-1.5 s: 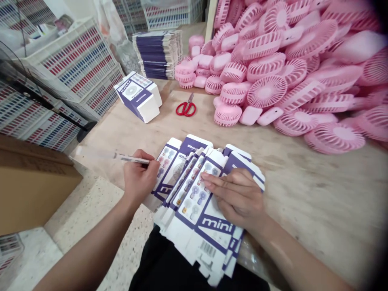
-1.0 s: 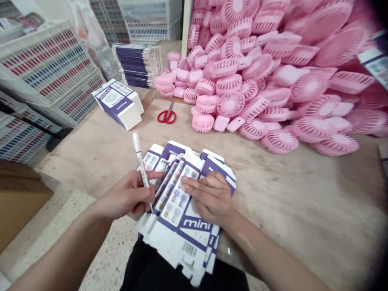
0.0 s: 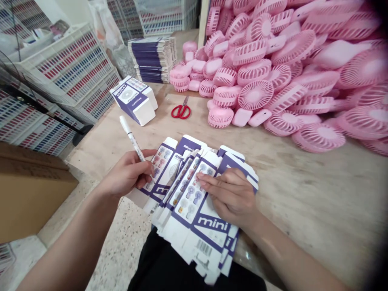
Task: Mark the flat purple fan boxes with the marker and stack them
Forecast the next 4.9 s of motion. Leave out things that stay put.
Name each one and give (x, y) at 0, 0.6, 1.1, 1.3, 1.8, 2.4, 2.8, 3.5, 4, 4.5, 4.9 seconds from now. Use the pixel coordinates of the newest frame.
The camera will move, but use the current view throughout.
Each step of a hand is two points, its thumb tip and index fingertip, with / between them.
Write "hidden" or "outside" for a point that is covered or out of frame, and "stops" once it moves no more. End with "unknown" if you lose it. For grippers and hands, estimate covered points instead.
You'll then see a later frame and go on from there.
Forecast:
white marker pen: (135, 145) (122, 156) (132, 142) (131, 147) (118, 156) (129, 147) (121, 157) (123, 147) (113, 155) (150, 155) (121, 158)
left hand: (154, 169)/(161, 155) (153, 165)/(153, 167) (155, 168)/(162, 154) (159, 169)/(162, 162) (150, 164)/(149, 165) (160, 167)/(161, 162) (153, 166)/(153, 166) (157, 165)/(157, 162) (150, 163)/(150, 163) (166, 177)/(172, 169) (153, 167)/(153, 168)
right hand: (213, 187)/(201, 187) (215, 185)/(201, 186) (215, 188)/(201, 188) (220, 189)/(207, 189) (221, 188)/(209, 188) stops

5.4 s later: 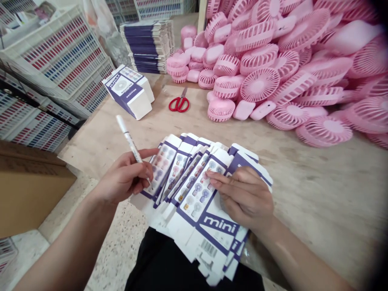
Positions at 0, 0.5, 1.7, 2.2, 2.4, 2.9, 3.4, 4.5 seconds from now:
white marker pen: (133, 148) (113, 155) (111, 154) (137, 146) (147, 154) (119, 156) (136, 147) (145, 152)
bunch of flat purple and white fan boxes: (202, 200) (203, 201) (210, 204) stops
left hand: (153, 173)/(161, 153) (149, 163)/(149, 164) (149, 163)/(149, 163) (155, 169)/(160, 153) (161, 178)/(168, 161) (151, 164)/(151, 166) (158, 173)/(166, 159) (161, 176)/(167, 159)

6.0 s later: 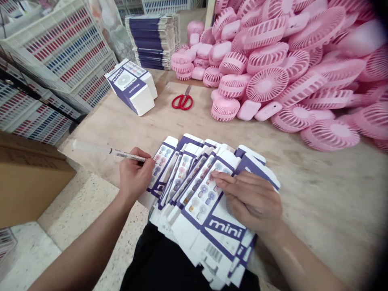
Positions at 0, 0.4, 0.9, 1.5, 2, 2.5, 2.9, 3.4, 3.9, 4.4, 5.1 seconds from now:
white marker pen: (115, 152) (135, 145) (115, 144) (120, 143) (124, 145) (112, 154) (153, 156) (121, 154) (147, 154) (118, 153) (128, 147)
left hand: (149, 162)/(150, 162) (156, 166)/(160, 155) (153, 160)/(153, 159) (151, 160)/(153, 154) (156, 164)/(158, 161) (149, 162)/(149, 162) (164, 176)/(170, 161) (152, 163)/(152, 165) (163, 176)/(168, 160) (152, 164)/(151, 165) (158, 166)/(160, 159)

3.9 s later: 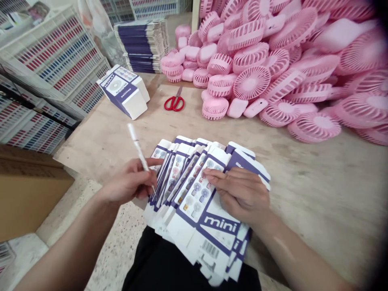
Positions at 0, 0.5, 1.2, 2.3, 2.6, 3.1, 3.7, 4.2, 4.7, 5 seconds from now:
white marker pen: (141, 156) (112, 157) (122, 151) (108, 156) (116, 162) (138, 157) (110, 162) (130, 152) (113, 156) (120, 165)
left hand: (156, 177)/(163, 161) (147, 166)/(146, 167) (153, 167)/(154, 161) (146, 164)/(146, 162) (149, 167)/(148, 168) (151, 177)/(159, 161) (145, 166)/(145, 167) (151, 170)/(155, 158) (148, 168)/(149, 164) (153, 169)/(151, 171)
right hand: (220, 184)/(208, 184) (219, 184)/(206, 184) (218, 183)/(205, 184) (219, 183)/(206, 184) (219, 182)/(206, 184) (221, 183)/(208, 184) (223, 180)/(210, 179) (223, 181)/(211, 181) (223, 180)/(210, 181) (222, 181)/(208, 177)

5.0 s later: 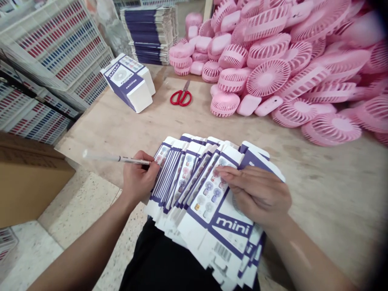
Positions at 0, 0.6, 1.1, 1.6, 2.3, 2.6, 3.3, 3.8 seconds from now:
white marker pen: (123, 158) (130, 148) (127, 145) (119, 155) (140, 157) (114, 159) (133, 156) (118, 157)
left hand: (156, 164)/(154, 167) (154, 169)/(158, 157) (156, 164)/(159, 157) (151, 162)/(150, 163) (156, 176)/(164, 163) (151, 163)/(150, 165) (153, 177)/(159, 161) (153, 163)/(152, 165)

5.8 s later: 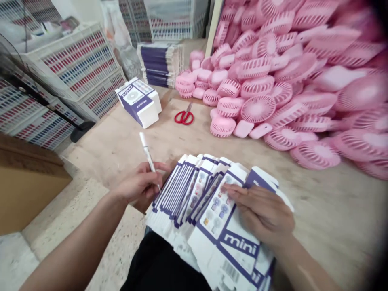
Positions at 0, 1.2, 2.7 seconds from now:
white marker pen: (150, 160) (199, 138) (199, 138)
bunch of flat purple and white fan boxes: (215, 218) (235, 212) (237, 192)
right hand: (239, 198)/(225, 195) (296, 217)/(270, 205) (331, 243)/(311, 239)

